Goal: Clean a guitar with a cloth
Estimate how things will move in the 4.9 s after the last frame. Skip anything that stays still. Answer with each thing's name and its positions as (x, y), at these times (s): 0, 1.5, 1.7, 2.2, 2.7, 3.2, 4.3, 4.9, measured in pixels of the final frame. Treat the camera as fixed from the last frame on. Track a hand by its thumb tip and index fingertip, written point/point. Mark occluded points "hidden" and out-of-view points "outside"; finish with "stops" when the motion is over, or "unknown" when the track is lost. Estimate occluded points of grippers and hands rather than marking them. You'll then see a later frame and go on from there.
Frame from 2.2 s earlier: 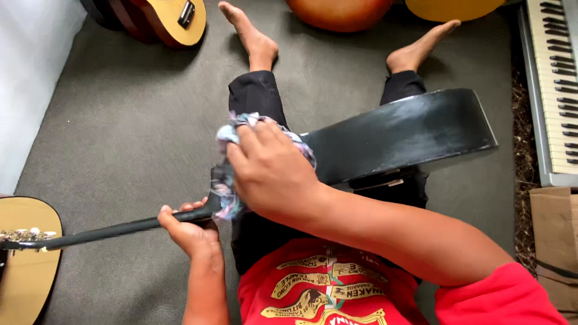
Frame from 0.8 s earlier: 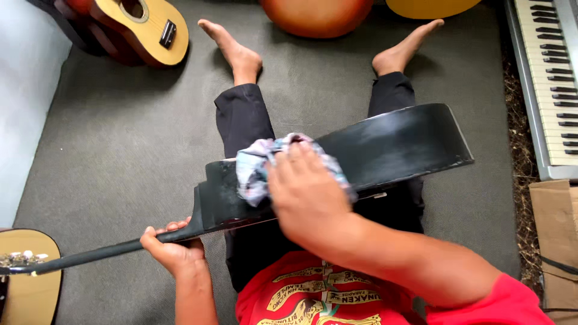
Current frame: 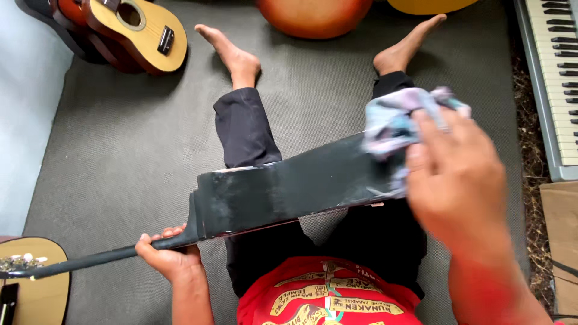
black acoustic guitar: (280, 193) (289, 186) (286, 188) (257, 199) (295, 177) (290, 186) (302, 171) (293, 177)
blue and pink patterned cloth: (402, 122) (382, 127) (450, 120) (248, 162) (216, 166) (359, 139) (202, 165) (375, 122)
right hand: (412, 149)/(413, 115) (403, 149)/(394, 119) (459, 132)/(452, 133) (260, 190)/(255, 162) (185, 215)/(186, 192) (373, 157)/(376, 119) (190, 204)/(191, 176) (382, 144)/(393, 113)

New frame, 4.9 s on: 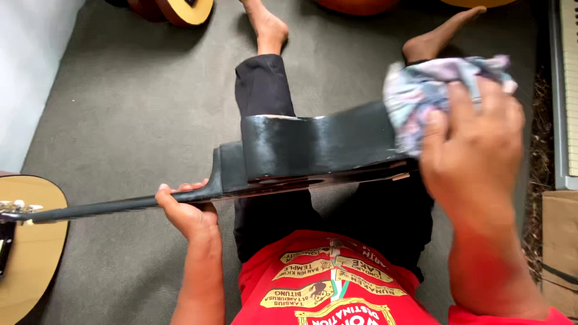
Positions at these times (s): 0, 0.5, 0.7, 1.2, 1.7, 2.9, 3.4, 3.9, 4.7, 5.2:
black acoustic guitar: (316, 149) (321, 142) (313, 137) (312, 140) (318, 138) (315, 130) (318, 122) (319, 142) (343, 137) (342, 156)
blue and pink patterned cloth: (429, 93) (266, 113) (248, 131) (249, 158) (253, 148) (247, 122) (250, 111) (200, 130) (246, 117) (253, 142)
left hand: (165, 189)/(175, 192) (166, 187)/(180, 192) (166, 184)/(181, 190) (164, 182)/(183, 189) (166, 182)/(185, 189) (167, 184)/(180, 192) (166, 183)/(181, 191) (164, 188)/(180, 194) (163, 189)/(181, 191) (155, 203)/(167, 208)
right hand: (433, 116)/(449, 86) (226, 156)/(230, 141) (213, 166)/(221, 141) (226, 183)/(230, 163) (229, 173)/(237, 156) (227, 171)/(239, 160) (227, 156)/(234, 149) (190, 169)/(194, 165) (261, 133)/(250, 112) (261, 189)/(262, 147)

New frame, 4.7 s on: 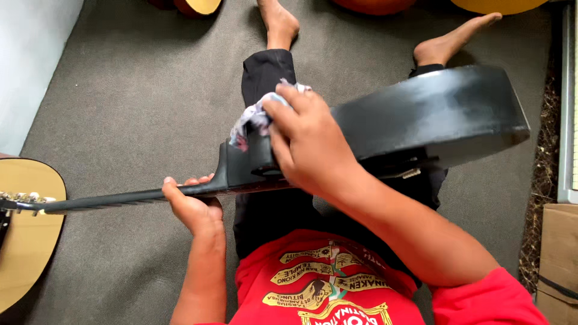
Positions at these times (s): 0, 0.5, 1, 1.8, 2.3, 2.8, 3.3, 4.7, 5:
black acoustic guitar: (352, 137) (350, 157) (270, 191) (293, 173) (282, 169) (283, 169) (261, 182) (280, 175) (284, 180)
blue and pink patterned cloth: (259, 114) (266, 140) (294, 151) (408, 136) (393, 124) (443, 128) (437, 139) (457, 112) (367, 145)
left hand: (168, 182)/(186, 184) (159, 195)/(171, 201) (140, 210)/(149, 216) (141, 208)/(152, 214) (136, 205)/(146, 211) (152, 202)/(163, 209) (147, 204)/(163, 211) (137, 201)/(152, 206) (138, 200)/(151, 205)
right hand: (274, 131)/(263, 109) (272, 189)/(275, 145) (289, 193)/(295, 153) (422, 160)/(413, 133) (381, 167)/(377, 140) (458, 151)/(446, 137) (458, 172)/(473, 121) (451, 147)/(448, 132) (381, 163)/(378, 144)

